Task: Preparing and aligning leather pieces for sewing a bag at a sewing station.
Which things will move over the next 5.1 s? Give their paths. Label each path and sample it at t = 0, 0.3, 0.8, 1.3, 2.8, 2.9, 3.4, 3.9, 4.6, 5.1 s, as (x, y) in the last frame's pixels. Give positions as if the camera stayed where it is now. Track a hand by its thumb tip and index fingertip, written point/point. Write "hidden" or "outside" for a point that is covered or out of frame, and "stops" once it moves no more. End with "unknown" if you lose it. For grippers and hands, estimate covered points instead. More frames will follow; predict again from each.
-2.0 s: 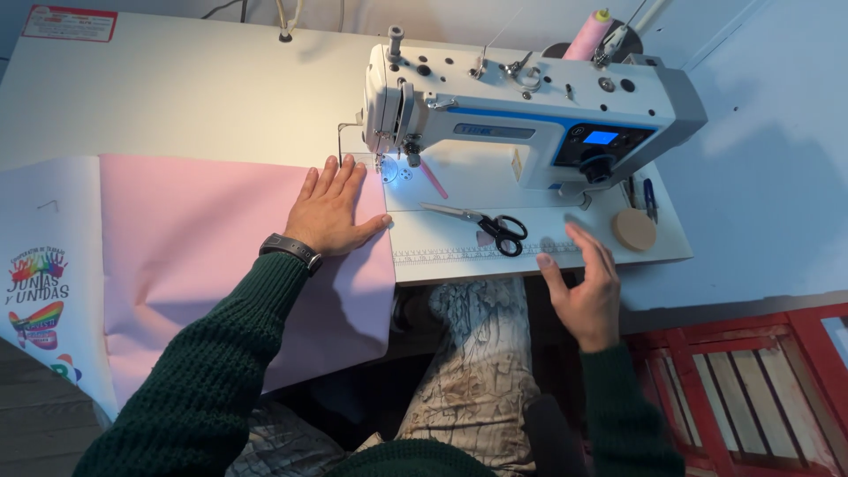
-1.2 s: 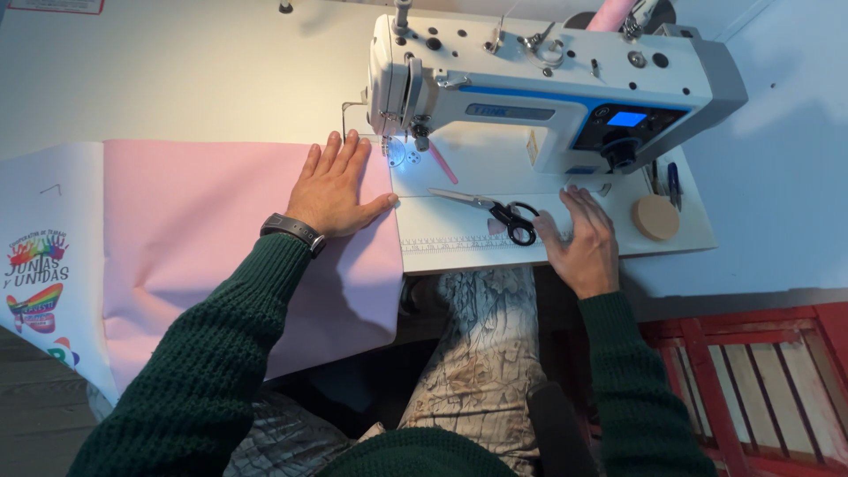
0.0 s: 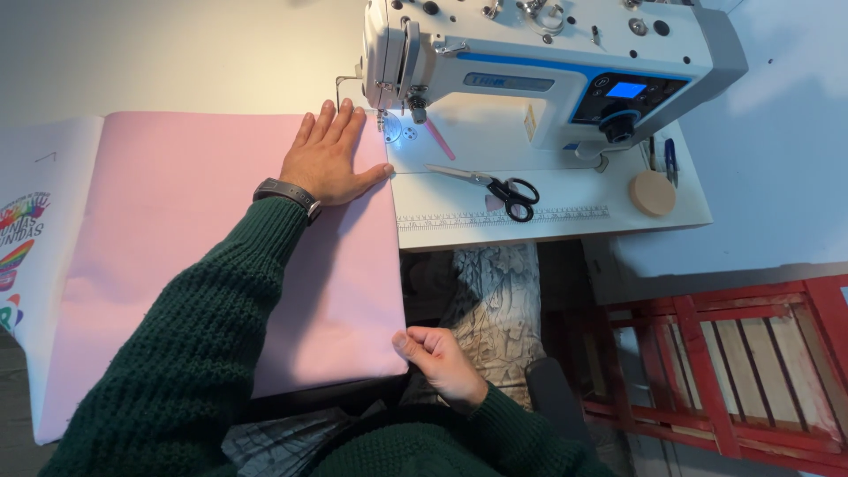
pink and black leather bag piece: (228, 252) (227, 247) (226, 231) (229, 226) (241, 187) (242, 185) (240, 190) (246, 203) (253, 202) (241, 196)
left hand: (386, 169)/(362, 111) (385, 165)/(359, 105) (394, 182)/(360, 90) (394, 176)/(362, 86) (395, 183)/(369, 105) (394, 181)/(369, 102) (387, 211)/(394, 167) (379, 226)/(396, 187) (366, 246)/(396, 219) (358, 255)/(392, 226)
right hand: (398, 340)/(389, 355) (398, 334)/(385, 344) (399, 321)/(386, 330) (401, 312)/(395, 332) (407, 271)/(394, 283) (407, 269)/(392, 277) (395, 288)/(392, 295) (394, 288)/(394, 300) (424, 291)/(421, 289) (400, 283)/(393, 277)

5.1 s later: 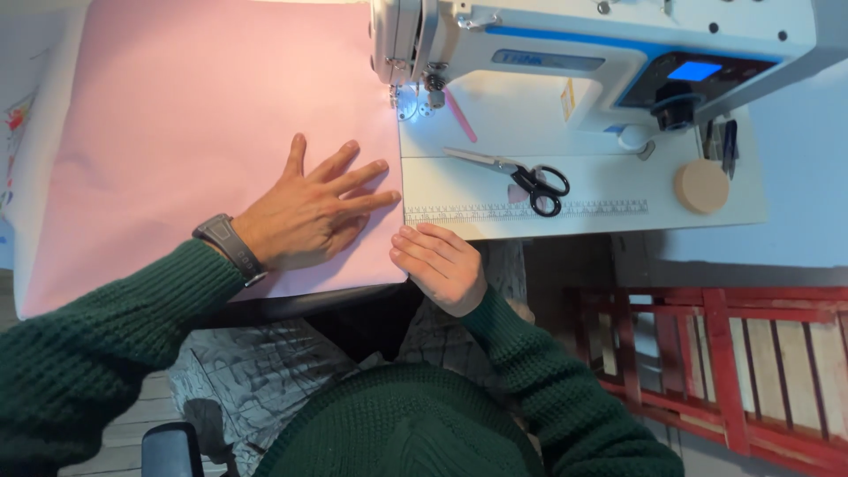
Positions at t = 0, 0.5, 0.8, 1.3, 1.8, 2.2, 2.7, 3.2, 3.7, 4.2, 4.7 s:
pink and black leather bag piece: (225, 148) (222, 146) (217, 146) (211, 134) (216, 124) (219, 108) (215, 89) (215, 74) (217, 63) (212, 64) (219, 58)
left hand: (358, 222)/(398, 193) (371, 225)/(389, 193) (368, 219)/(388, 187) (364, 208)/(384, 174) (364, 198)/(383, 165) (369, 182)/(385, 150) (371, 161)/(383, 126) (371, 147)/(377, 111) (369, 131)/(374, 91) (380, 145)/(377, 64) (375, 156)/(373, 68)
right hand: (397, 260)/(391, 253) (392, 255)/(386, 245) (387, 251)/(384, 243) (386, 234)/(377, 228) (388, 242)/(382, 218) (375, 253)/(383, 199) (373, 237)/(384, 177) (376, 220)/(388, 157) (372, 202)/(391, 139) (368, 196)/(397, 140) (370, 208)/(391, 154)

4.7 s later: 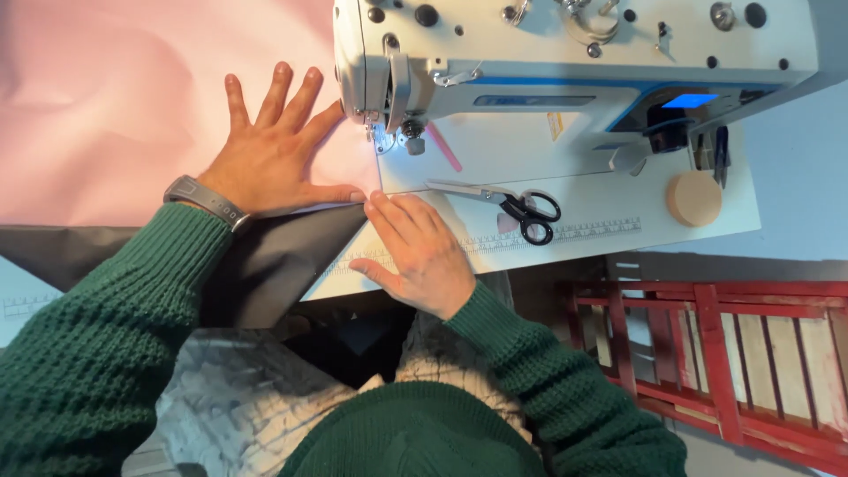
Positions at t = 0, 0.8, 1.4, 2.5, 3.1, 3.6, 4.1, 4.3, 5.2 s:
pink and black leather bag piece: (166, 117) (159, 75) (153, 78) (146, 87) (159, 65) (167, 68) (159, 81) (154, 95) (161, 111)
left hand: (353, 200)/(343, 101) (353, 184)/(342, 92) (344, 172)/(338, 74) (342, 156)/(337, 54) (343, 154)/(338, 55) (351, 158)/(337, 63) (343, 163)/(326, 69) (348, 154)/(316, 71) (355, 158)/(316, 72)
right hand: (352, 264)/(371, 204) (590, 264)/(608, 197) (589, 233)/(626, 170) (588, 227)/(603, 185) (632, 225)/(687, 183) (847, 66)/(816, 63) (685, 214)/(689, 204) (550, 231)/(553, 212) (847, 56)/(819, 40)

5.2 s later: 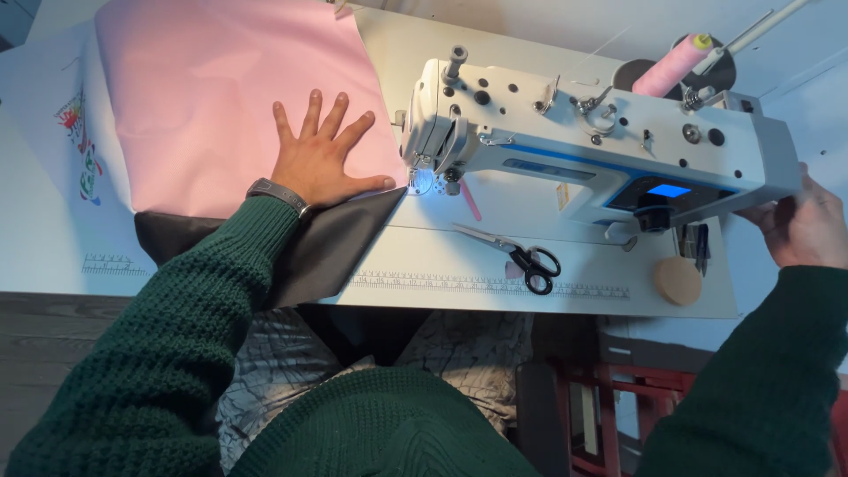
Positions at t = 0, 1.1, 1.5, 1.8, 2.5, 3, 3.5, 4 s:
pink and black leather bag piece: (245, 119) (123, 194) (97, 197) (109, 187) (122, 184) (130, 178) (104, 209) (112, 228)
black-handled scissors: (518, 254) (518, 254) (497, 252) (473, 278) (343, 246) (419, 287) (550, 255) (541, 262)
left hand: (389, 184)/(370, 113) (296, 230)/(261, 155) (286, 241)/(234, 148) (297, 239)/(239, 144) (307, 231)/(254, 138) (305, 237)/(257, 137) (291, 252)/(247, 215) (232, 341)/(230, 297)
right hand: (792, 172)/(772, 157) (559, 272)/(561, 251) (516, 295)/(528, 277) (479, 328)/(500, 326) (359, 276)/(382, 307) (439, 330)/(456, 321) (568, 286)/(578, 268) (445, 280)/(473, 258)

